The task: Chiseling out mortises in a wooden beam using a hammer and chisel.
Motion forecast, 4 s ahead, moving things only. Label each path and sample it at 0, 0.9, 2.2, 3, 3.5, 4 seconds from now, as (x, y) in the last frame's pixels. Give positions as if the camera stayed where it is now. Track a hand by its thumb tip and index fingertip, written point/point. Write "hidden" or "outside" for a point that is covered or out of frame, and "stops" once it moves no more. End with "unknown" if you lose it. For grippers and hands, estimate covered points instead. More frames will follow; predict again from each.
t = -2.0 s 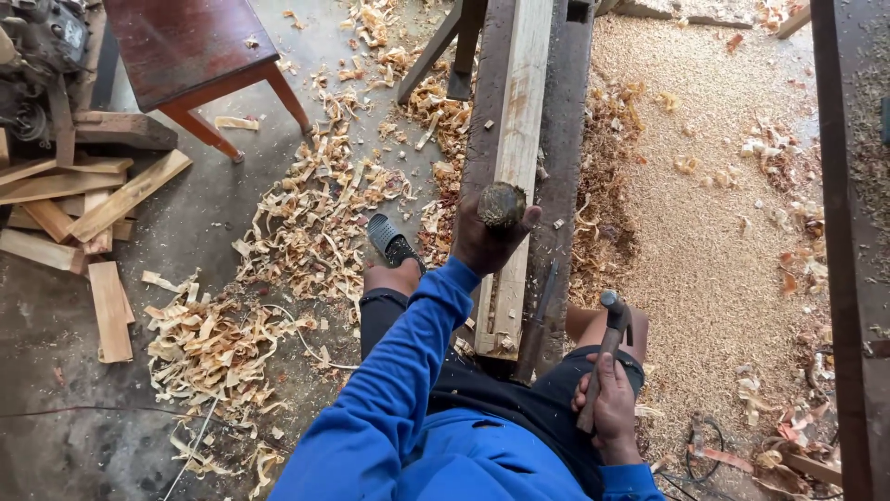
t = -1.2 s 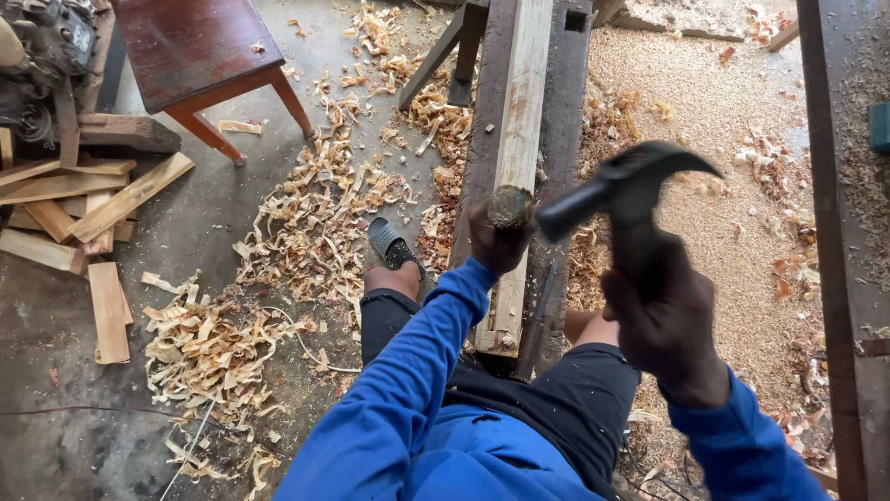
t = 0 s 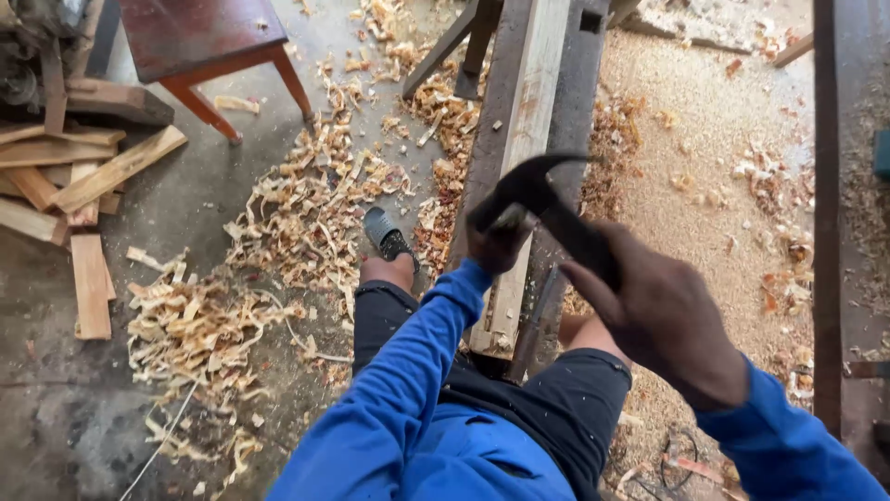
claw hammer with dark handle: (563, 223) (574, 225) (636, 338) (556, 264) (562, 273) (567, 269)
chisel with battered wooden handle: (506, 225) (528, 226) (506, 249) (510, 254) (518, 264) (521, 259)
left hand: (532, 224)/(525, 209) (554, 219)/(545, 202) (544, 247)/(532, 249) (545, 252)/(534, 232) (558, 256)/(550, 236) (561, 255)/(556, 237)
right hand: (572, 271)/(592, 228) (577, 266)/(602, 247) (619, 367)/(617, 365) (567, 307)/(586, 271) (581, 317)/(601, 279) (582, 310)/(601, 276)

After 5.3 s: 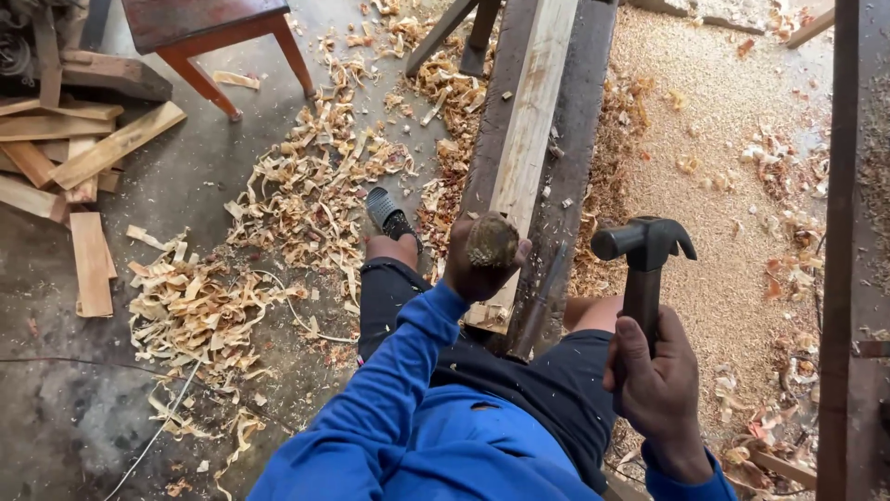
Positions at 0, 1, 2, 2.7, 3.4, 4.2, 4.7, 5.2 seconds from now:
claw hammer with dark handle: (641, 292) (684, 237) (747, 233) (634, 312) (644, 325) (625, 320) (654, 285) (536, 308)
chisel with battered wooden handle: (491, 246) (526, 239) (537, 240) (447, 286) (510, 279) (488, 296) (497, 296) (485, 299)
left hand: (527, 244)/(514, 248) (559, 240)/(548, 238) (564, 237)/(555, 225) (482, 282)/(480, 280) (547, 268)/(532, 271) (531, 289)/(519, 287) (538, 291)/(524, 290) (513, 295)/(520, 275)
right hand: (627, 323)/(621, 323) (653, 295)/(654, 283) (682, 308)/(694, 283) (618, 354)/(616, 363) (633, 354)/(618, 350) (613, 354)/(601, 360) (632, 334)/(622, 324) (565, 355)/(573, 313)

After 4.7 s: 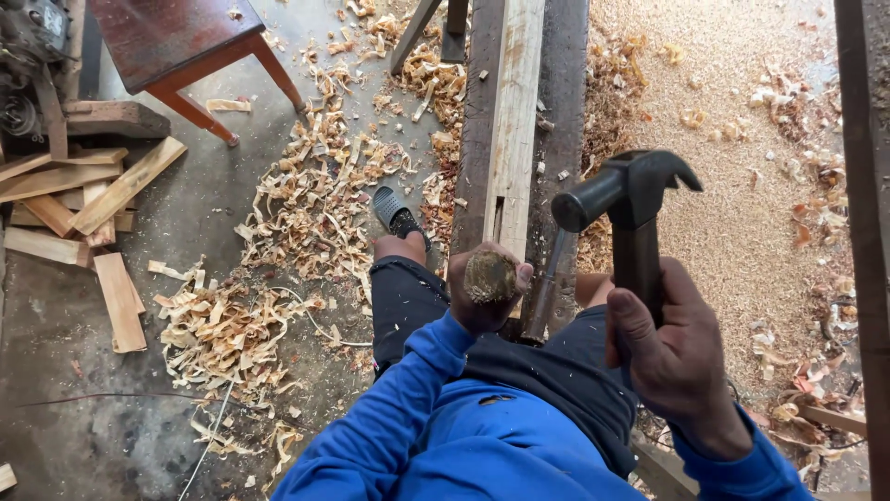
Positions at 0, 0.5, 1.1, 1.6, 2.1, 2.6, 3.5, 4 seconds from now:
claw hammer with dark handle: (636, 244) (517, 282) (564, 258) (610, 240) (630, 310) (647, 331) (842, 225) (767, 230)
chisel with battered wooden handle: (489, 278) (487, 284) (517, 265) (527, 262) (519, 388) (489, 250) (521, 219) (520, 211)
left hand: (529, 268)/(515, 269) (515, 276)/(519, 256) (545, 267)/(533, 249) (555, 255)/(544, 232) (548, 368)/(536, 362) (525, 243)/(512, 241) (553, 221)/(542, 209) (551, 223)/(533, 197)
right hand: (618, 296)/(611, 287) (551, 325)/(554, 282) (584, 321)/(604, 296) (615, 316)/(633, 280) (615, 353)/(624, 346) (636, 356)/(623, 359) (769, 259)/(743, 237) (584, 268)/(606, 256)

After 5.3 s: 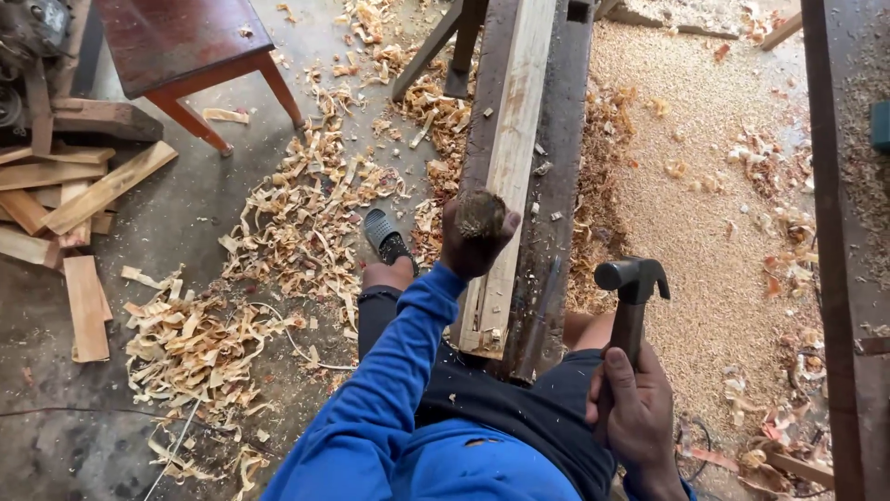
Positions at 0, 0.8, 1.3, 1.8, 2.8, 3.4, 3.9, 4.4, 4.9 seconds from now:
claw hammer with dark handle: (627, 327) (553, 226) (568, 234) (596, 361) (586, 379) (656, 336) (578, 333) (621, 372) (602, 361)
chisel with battered wooden handle: (480, 223) (497, 223) (503, 215) (560, 178) (547, 294) (522, 299) (517, 312) (549, 228) (552, 250)
left hand: (518, 218)/(505, 221) (528, 219)/(517, 204) (538, 228)/(531, 212) (615, 197)/(588, 172) (572, 310)/(569, 283) (547, 313)/(540, 296) (548, 325)/(540, 292) (578, 241)/(572, 215) (572, 269)/(569, 240)
right hand: (619, 350)/(604, 353) (568, 258)/(587, 247) (575, 275)/(597, 263) (589, 374)/(575, 385) (585, 384)/(570, 396) (618, 387)/(624, 352) (582, 377)/(599, 353) (607, 393)/(598, 405) (591, 387)/(582, 394)

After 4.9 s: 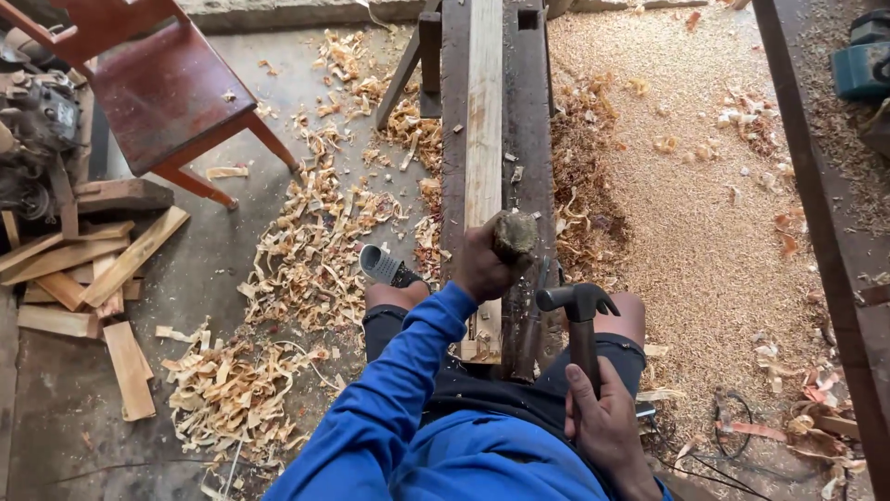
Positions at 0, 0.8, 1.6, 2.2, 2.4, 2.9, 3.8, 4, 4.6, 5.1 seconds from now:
claw hammer with dark handle: (581, 341) (596, 304) (580, 263) (556, 275) (552, 265) (576, 250) (608, 221) (599, 223) (606, 217) (643, 219)
chisel with battered wooden handle: (512, 239) (513, 242) (522, 245) (502, 256) (486, 265) (482, 182) (511, 205) (511, 205) (498, 211) (491, 227)
left hand: (534, 255)/(528, 227) (536, 257)/(527, 222) (539, 259)/(537, 223) (526, 273)/(523, 238) (511, 265)/(503, 244) (508, 186)/(500, 164) (533, 216)/(526, 198) (535, 217)/(529, 195) (526, 223)/(516, 200) (512, 236)/(507, 220)
right hand: (572, 368)/(568, 376) (584, 337)/(580, 347) (561, 299)/(568, 306) (541, 315)/(563, 302) (556, 325)/(581, 306) (564, 296)/(583, 289) (588, 265)/(596, 270) (580, 266)/(591, 266) (586, 277)/(600, 275) (558, 276)/(578, 254)

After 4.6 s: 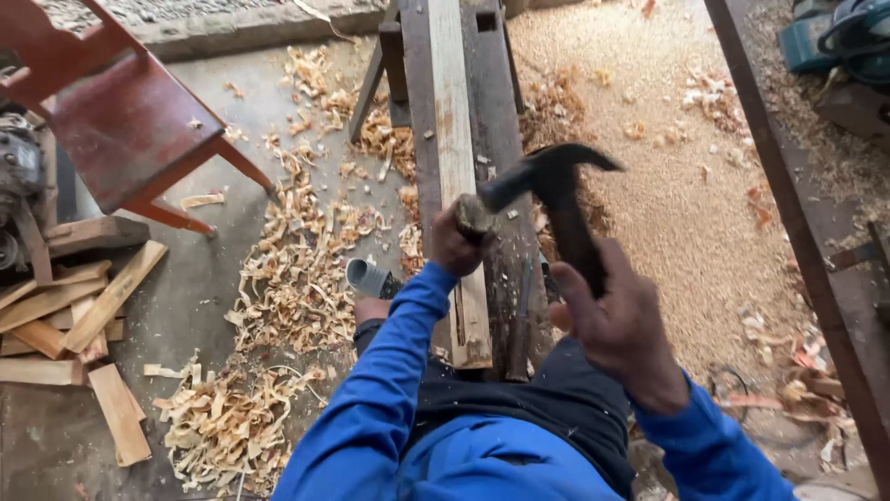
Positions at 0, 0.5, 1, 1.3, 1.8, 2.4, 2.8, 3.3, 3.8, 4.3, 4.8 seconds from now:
claw hammer with dark handle: (567, 216) (602, 214) (521, 259) (541, 258) (512, 265) (515, 273) (541, 285) (494, 328) (533, 302) (547, 311) (603, 352)
chisel with battered wooden handle: (470, 220) (466, 236) (473, 178) (474, 257) (457, 261) (450, 180) (478, 285) (461, 309) (469, 274) (470, 293) (484, 193)
left hand: (498, 229)/(486, 207) (488, 243)/(481, 227) (494, 189)/(487, 170) (497, 269)/(483, 256) (477, 268)/(467, 251) (475, 185)/(465, 173) (497, 298)/(484, 277) (494, 311)/(479, 280) (493, 288)/(484, 263) (491, 308)/(480, 294) (529, 203)/(509, 194)
right hand: (554, 275)/(570, 272) (529, 277)/(547, 254) (517, 304)/(529, 299) (533, 307)/(541, 308) (521, 308)/(542, 295) (511, 319)/(526, 308) (536, 333)/(541, 338) (512, 364)/(534, 333) (531, 355)/(539, 346) (528, 355)/(539, 322) (587, 369)/(586, 390)

